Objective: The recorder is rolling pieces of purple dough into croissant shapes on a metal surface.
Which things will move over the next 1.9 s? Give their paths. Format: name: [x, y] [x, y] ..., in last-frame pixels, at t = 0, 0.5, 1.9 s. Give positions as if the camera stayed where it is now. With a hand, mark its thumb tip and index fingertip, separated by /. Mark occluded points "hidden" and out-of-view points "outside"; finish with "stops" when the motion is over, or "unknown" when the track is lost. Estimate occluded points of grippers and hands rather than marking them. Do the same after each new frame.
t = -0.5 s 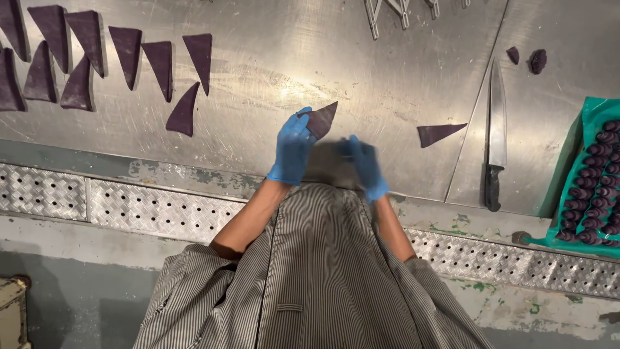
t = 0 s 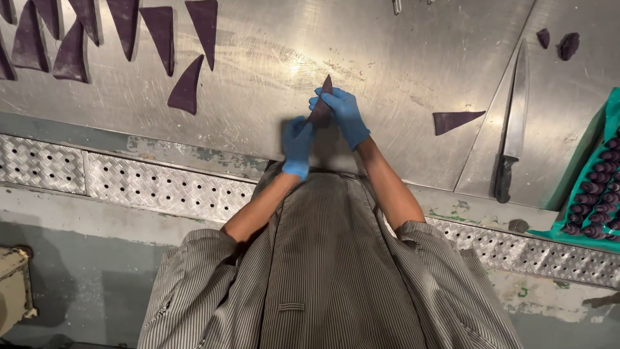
purple dough triangle: [322, 105] [323, 106] [321, 78]
left hand: [310, 126]/[306, 117] [332, 158]/[327, 123] [325, 151]/[320, 119]
right hand: [325, 94]/[317, 92] [325, 94]/[320, 93] [336, 51]/[338, 37]

